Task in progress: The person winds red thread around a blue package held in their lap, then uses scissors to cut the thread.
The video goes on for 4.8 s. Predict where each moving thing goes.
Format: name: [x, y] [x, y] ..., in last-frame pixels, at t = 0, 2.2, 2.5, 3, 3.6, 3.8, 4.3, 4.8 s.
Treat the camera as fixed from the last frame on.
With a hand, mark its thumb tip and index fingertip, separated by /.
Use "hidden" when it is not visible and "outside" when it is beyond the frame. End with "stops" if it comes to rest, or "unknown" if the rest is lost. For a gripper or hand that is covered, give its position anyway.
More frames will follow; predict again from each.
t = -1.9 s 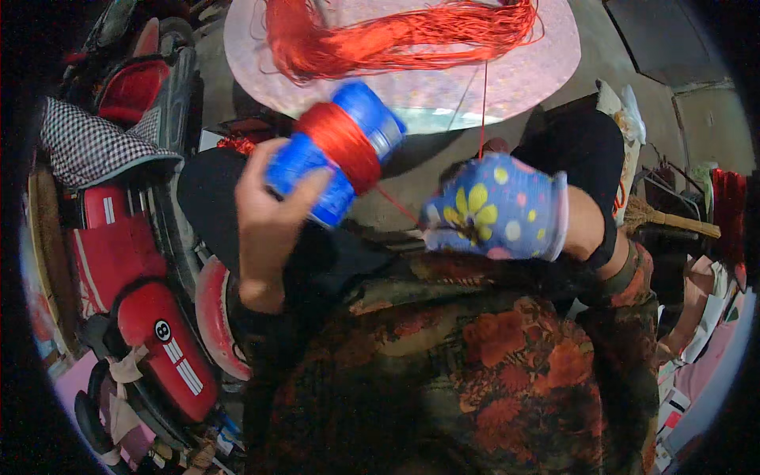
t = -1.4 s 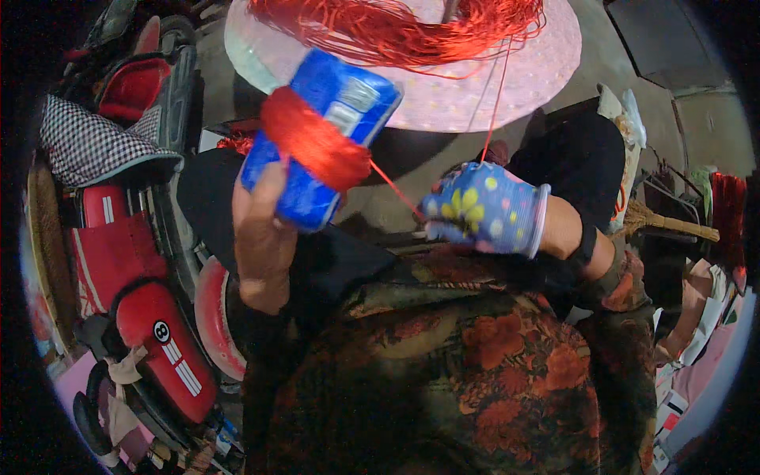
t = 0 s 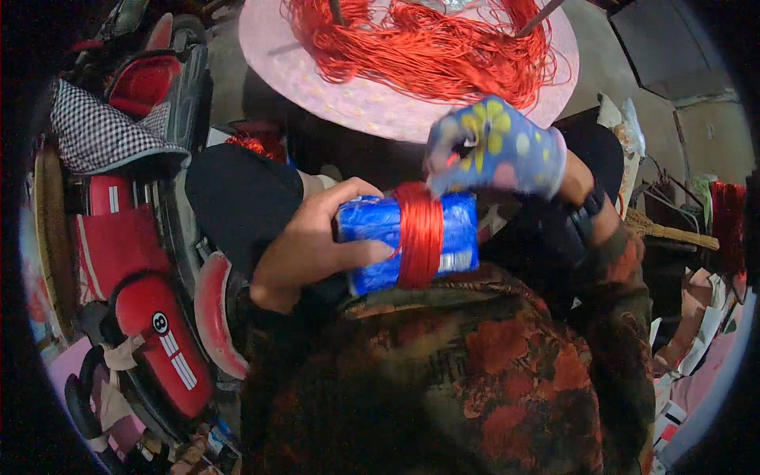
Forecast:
blue plastic package: [407, 241] [364, 176] [379, 270] [391, 228] [237, 136] [337, 166] [297, 141] [261, 191]
small coil of red thread: [418, 235] [371, 165] [360, 265] [400, 222] [234, 147] [337, 157] [292, 142] [247, 304]
left hand: [386, 251]/[384, 206] [349, 194]/[335, 164] [354, 255]/[359, 201] [375, 225]/[373, 201] [206, 174]/[241, 136] [322, 178]/[302, 156] [276, 163]/[267, 141] [233, 209]/[269, 154]
right hand: [443, 185]/[443, 175] [424, 227]/[433, 212] [438, 157]/[431, 153] [430, 210]/[436, 190] [438, 235]/[432, 227] [448, 200]/[431, 181] [442, 229]/[440, 225] [459, 165]/[454, 159]

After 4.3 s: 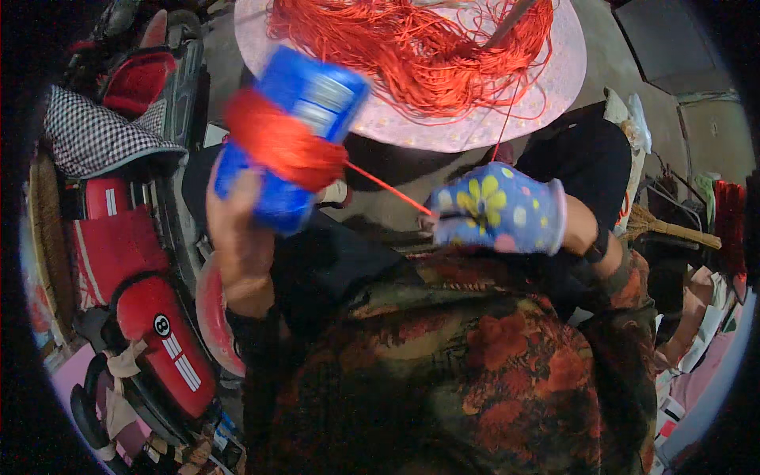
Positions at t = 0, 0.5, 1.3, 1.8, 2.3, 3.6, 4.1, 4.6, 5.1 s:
blue plastic package: [291, 139] [253, 196] [350, 147] [345, 141] [397, 248] [305, 131] [301, 202] [398, 219] [401, 226]
small coil of red thread: [285, 141] [243, 313] [354, 140] [343, 140] [373, 243] [294, 137] [204, 247] [394, 215] [417, 220]
left hand: [269, 165]/[260, 139] [223, 218]/[261, 154] [330, 161]/[315, 142] [306, 173]/[312, 139] [367, 229]/[359, 173] [239, 165]/[267, 123] [325, 247]/[337, 186] [352, 225]/[365, 176] [387, 223]/[380, 193]
right hand: [445, 231]/[444, 226] [464, 162]/[458, 155] [437, 215]/[440, 204] [455, 215]/[452, 211] [445, 167]/[438, 165] [447, 200]/[441, 192] [449, 168]/[446, 170] [436, 143]/[433, 145] [430, 194]/[432, 177]

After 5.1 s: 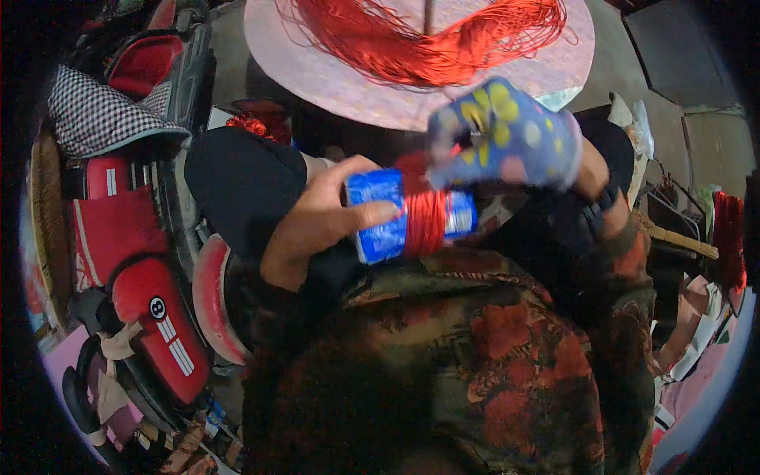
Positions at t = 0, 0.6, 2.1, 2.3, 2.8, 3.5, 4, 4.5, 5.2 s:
blue plastic package: [407, 214] [376, 178] [390, 184] [345, 118] [369, 230] [341, 128] [378, 228] [427, 243] [404, 241]
small coil of red thread: [424, 208] [396, 165] [377, 183] [348, 115] [325, 230] [345, 131] [343, 229] [437, 244] [402, 240]
left hand: [394, 209]/[387, 180] [372, 196]/[354, 154] [331, 191]/[358, 144] [296, 126]/[316, 111] [328, 194]/[350, 159] [289, 151]/[321, 119] [322, 217]/[383, 175] [395, 253]/[407, 201] [349, 238]/[375, 173]
right hand: [440, 181]/[442, 166] [459, 210]/[453, 194] [455, 136]/[450, 139] [462, 212]/[461, 198] [455, 145]/[450, 150] [449, 204]/[444, 203] [450, 143]/[441, 154] [445, 155]/[447, 143] [442, 155]/[440, 153]

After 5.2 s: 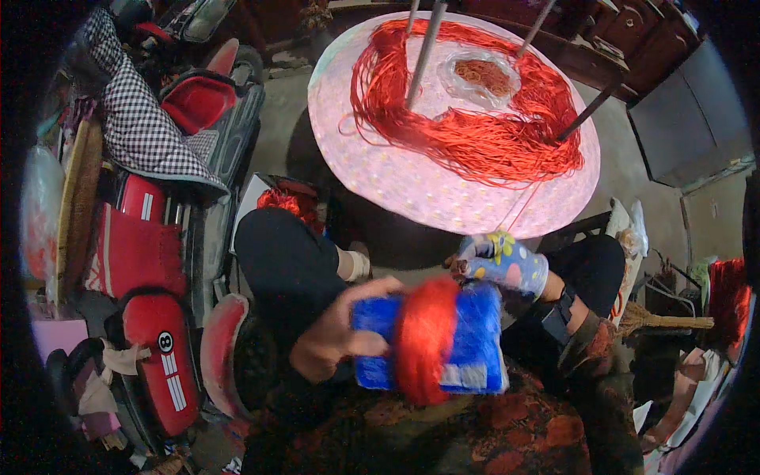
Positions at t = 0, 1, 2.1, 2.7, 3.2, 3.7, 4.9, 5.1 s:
blue plastic package: [427, 341] [424, 258] [458, 359] [457, 367] [453, 372] [448, 377] [447, 370] [452, 346]
small coil of red thread: [424, 340] [429, 251] [460, 352] [458, 351] [455, 344] [453, 332] [451, 295] [470, 273]
left hand: [389, 336]/[408, 286] [402, 275]/[405, 256] [430, 363]/[431, 298] [422, 382]/[431, 312] [416, 384]/[435, 314] [427, 354]/[442, 280] [431, 305]/[453, 276] [419, 297]/[430, 270]
right hand: [460, 275]/[458, 272] [470, 282]/[491, 218] [488, 391]/[490, 293] [482, 386]/[483, 295] [484, 376]/[480, 300] [469, 367]/[471, 295] [477, 305]/[452, 276] [495, 282]/[477, 254]

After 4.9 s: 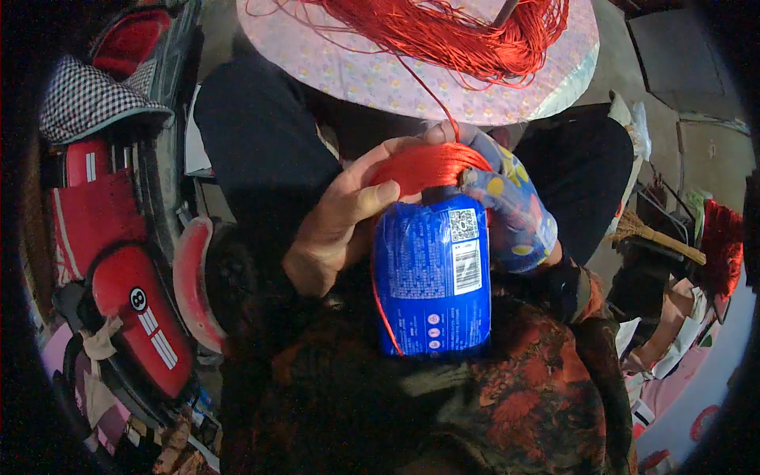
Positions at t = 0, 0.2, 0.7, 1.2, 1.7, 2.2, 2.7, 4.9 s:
blue plastic package: [432, 275] [436, 240] [357, 253] [298, 290] [337, 262] stops
small coil of red thread: [430, 166] [454, 137] [535, 116] [516, 127] [458, 156] [447, 147] [401, 119] [419, 118]
left hand: [400, 181]/[431, 143] [384, 172]/[400, 139] [330, 267]/[345, 160] [318, 266]/[328, 235] [460, 209]/[460, 67] [432, 154]/[440, 74] [452, 165]/[458, 41] [454, 147]/[439, 135]
right hand: [469, 180]/[429, 142] [492, 149]/[462, 114] [575, 102]/[553, 67] [505, 137]/[517, 72] [454, 202]/[444, 108] [476, 148]/[485, 112] [417, 140]/[416, 124] [631, 191]/[628, 190]

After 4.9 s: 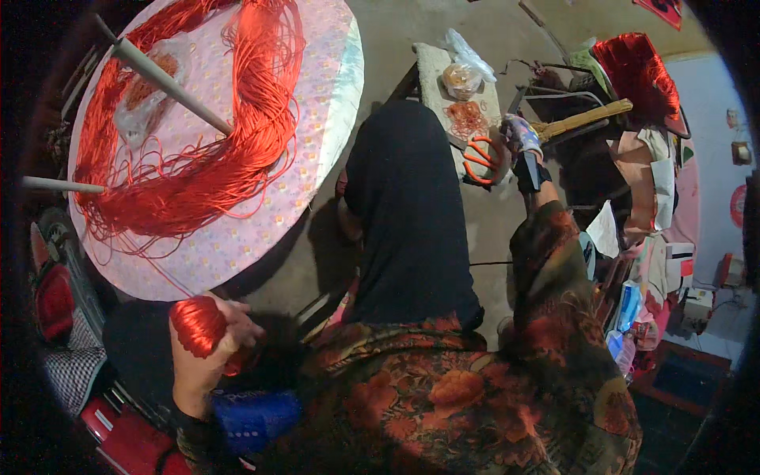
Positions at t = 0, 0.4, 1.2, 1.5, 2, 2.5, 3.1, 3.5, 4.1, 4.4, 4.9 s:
small coil of red thread: [205, 332] [193, 332] [176, 320] [181, 312] [232, 308] [189, 319] [228, 292] [178, 323] [253, 324] [209, 294] [175, 325]
thin rubber band: hidden hidden [209, 299] [203, 313] [223, 320] [226, 353] [216, 303] [193, 304] [247, 321] [197, 298] [193, 316]
left hand: [241, 327]/[231, 321] [231, 328]/[222, 328] [198, 313]/[202, 318] [199, 302]/[203, 309] [256, 317]/[251, 300] [191, 297]/[199, 289] [246, 309]/[239, 293] [177, 300]/[186, 310] [255, 341]/[245, 314] [224, 299]/[224, 294] [174, 306]/[187, 316]
right hand: [505, 117]/[503, 117] [504, 99]/[501, 95] [220, 303]/[221, 287] [215, 317]/[214, 313] [234, 330]/[167, 303] [249, 362]/[242, 349] [225, 335]/[226, 320] [236, 299]/[238, 288] [227, 267]/[234, 259] [245, 328]/[205, 321] [231, 323]/[217, 311]

